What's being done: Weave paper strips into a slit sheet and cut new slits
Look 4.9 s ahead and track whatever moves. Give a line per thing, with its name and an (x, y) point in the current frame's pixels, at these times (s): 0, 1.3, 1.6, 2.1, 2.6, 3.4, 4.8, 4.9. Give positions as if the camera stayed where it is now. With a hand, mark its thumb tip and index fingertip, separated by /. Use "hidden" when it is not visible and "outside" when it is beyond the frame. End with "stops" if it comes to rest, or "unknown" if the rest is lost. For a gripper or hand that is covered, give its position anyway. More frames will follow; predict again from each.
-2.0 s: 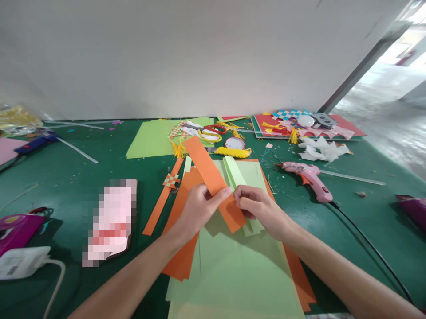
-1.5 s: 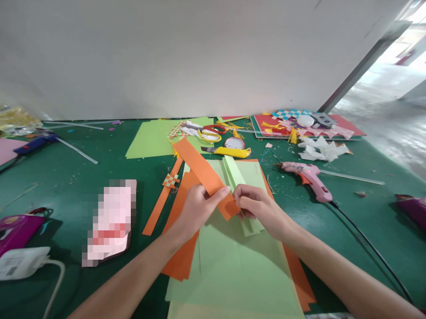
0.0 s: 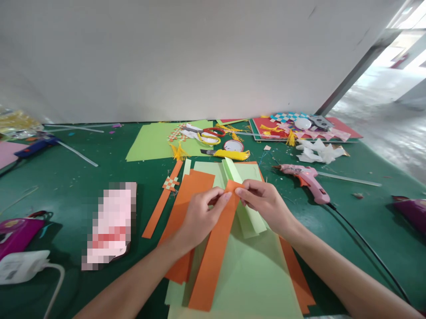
folded orange paper strip: (215, 245) (218, 233) (219, 236) (217, 247) (216, 248) (218, 243) stops
left hand: (230, 194)/(221, 209) (232, 197)/(214, 209) (234, 198)/(214, 210) (236, 200)/(226, 219) (236, 201)/(224, 220) (239, 203)/(236, 221) (238, 202)/(227, 217) (237, 201)/(220, 216)
right hand: (236, 188)/(244, 202) (239, 205)/(235, 207) (243, 208)/(231, 209) (248, 201)/(247, 203) (257, 184)/(259, 187) (243, 202)/(253, 207) (241, 208)/(240, 211) (242, 210)/(236, 212)

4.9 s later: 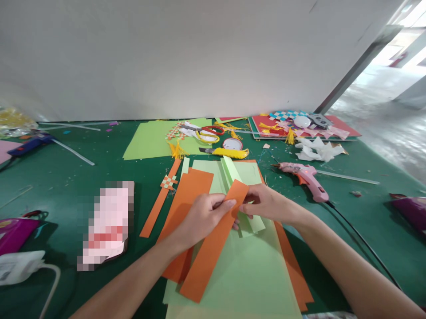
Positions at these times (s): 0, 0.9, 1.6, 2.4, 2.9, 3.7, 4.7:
folded orange paper strip: (215, 239) (216, 245) (216, 239) (225, 221) (231, 217) (236, 207) (238, 188)
left hand: (236, 200)/(218, 215) (241, 203)/(238, 226) (239, 200)/(240, 214) (239, 202)/(243, 217) (241, 204)/(246, 218) (240, 202)/(245, 224) (236, 199)/(232, 219)
right hand: (241, 209)/(235, 211) (253, 197)/(258, 200) (241, 201)/(245, 204) (240, 195)/(246, 202) (239, 195)/(242, 202) (242, 188)/(245, 198) (234, 207)/(235, 209)

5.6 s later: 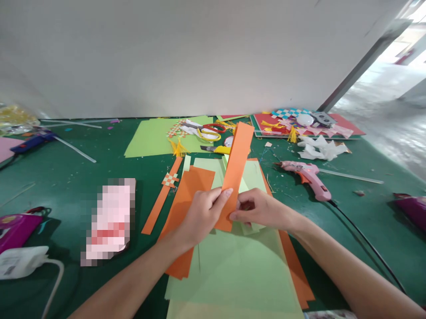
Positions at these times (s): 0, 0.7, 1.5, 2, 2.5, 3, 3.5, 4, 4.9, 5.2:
folded orange paper strip: (235, 176) (242, 178) (272, 181) (245, 183) (248, 187) (254, 207) stops
wide orange paper piece: (187, 219) (187, 219) (187, 219) (187, 219) (187, 219) (187, 224) (187, 224) (223, 185) (234, 175) (232, 179)
left hand: (231, 191)/(213, 206) (239, 198)/(228, 211) (248, 215)/(232, 224) (241, 199)/(233, 211) (217, 184)/(217, 188) (204, 187)/(207, 174) (198, 186)/(203, 174) (217, 176)/(219, 170) (220, 180)/(218, 190) (220, 177)/(218, 182)
right hand: (228, 216)/(240, 219) (239, 201)/(239, 204) (290, 153)/(299, 160) (251, 173)/(247, 167) (252, 188)/(244, 177) (241, 192)/(236, 186) (238, 191)/(233, 188) (234, 189)/(229, 187) (247, 175)/(252, 190) (246, 176)/(252, 193)

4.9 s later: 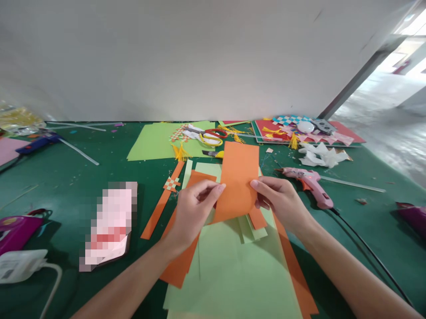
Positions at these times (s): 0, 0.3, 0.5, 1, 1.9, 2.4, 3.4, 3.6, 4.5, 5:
wide orange paper piece: (238, 182) (235, 185) (238, 184) (231, 194) (235, 190) (237, 188) (279, 187) (261, 179) (238, 210) (231, 224)
left hand: (224, 187)/(221, 197) (223, 184)/(222, 189) (223, 184)/(222, 188) (219, 181)/(218, 183) (224, 186)/(222, 195) (226, 186)/(222, 192) (253, 233)/(240, 204) (244, 211)/(234, 198) (244, 204)/(236, 193) (244, 205)/(240, 197)
right hand: (251, 182)/(255, 197) (249, 183)/(255, 200) (251, 181)/(260, 200) (245, 191)/(255, 206) (248, 189)/(259, 203) (249, 186)/(254, 194) (259, 185)/(247, 180) (257, 193)/(248, 171) (251, 183)/(249, 183) (248, 185)/(249, 193)

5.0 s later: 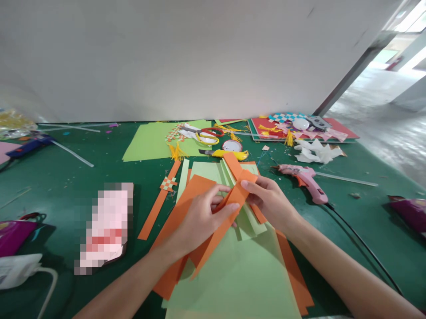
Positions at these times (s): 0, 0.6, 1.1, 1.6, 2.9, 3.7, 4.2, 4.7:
wide orange paper piece: (225, 222) (220, 235) (218, 239) (217, 239) (216, 242) (215, 240) (215, 243) (217, 245)
left hand: (238, 203)/(235, 195) (240, 203)/(233, 217) (239, 201)/(240, 214) (240, 202)/(239, 220) (240, 200)/(239, 222) (232, 194)/(232, 211) (236, 198)/(237, 220) (239, 200)/(243, 216)
right hand: (242, 183)/(243, 190) (240, 186)/(241, 197) (238, 186)/(240, 201) (239, 186)/(241, 199) (239, 185)/(244, 200) (234, 195)/(242, 205) (243, 179)/(239, 185) (234, 190)/(239, 204)

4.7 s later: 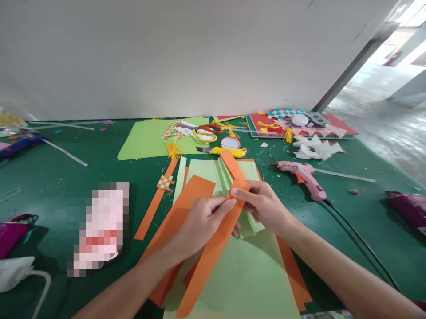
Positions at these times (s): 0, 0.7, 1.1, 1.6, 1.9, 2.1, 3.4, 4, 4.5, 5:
wide orange paper piece: (214, 246) (222, 229) (224, 228) (222, 219) (222, 222) (221, 222) (232, 195) (232, 195) (226, 189) (225, 186)
left hand: (236, 199)/(241, 215) (236, 202)/(241, 222) (239, 203)/(241, 225) (230, 196)/(231, 213) (228, 196)/(211, 214) (228, 196)/(210, 213) (232, 200)/(216, 216) (231, 201)/(230, 216) (226, 195)/(212, 211) (224, 192)/(208, 209)
right hand: (231, 189)/(237, 203) (231, 191)/(237, 205) (233, 190)/(241, 202) (232, 190)/(242, 204) (231, 193)/(241, 206) (227, 203)/(240, 212) (232, 195)/(243, 211) (231, 193)/(242, 208) (227, 197)/(239, 213) (224, 203)/(238, 219)

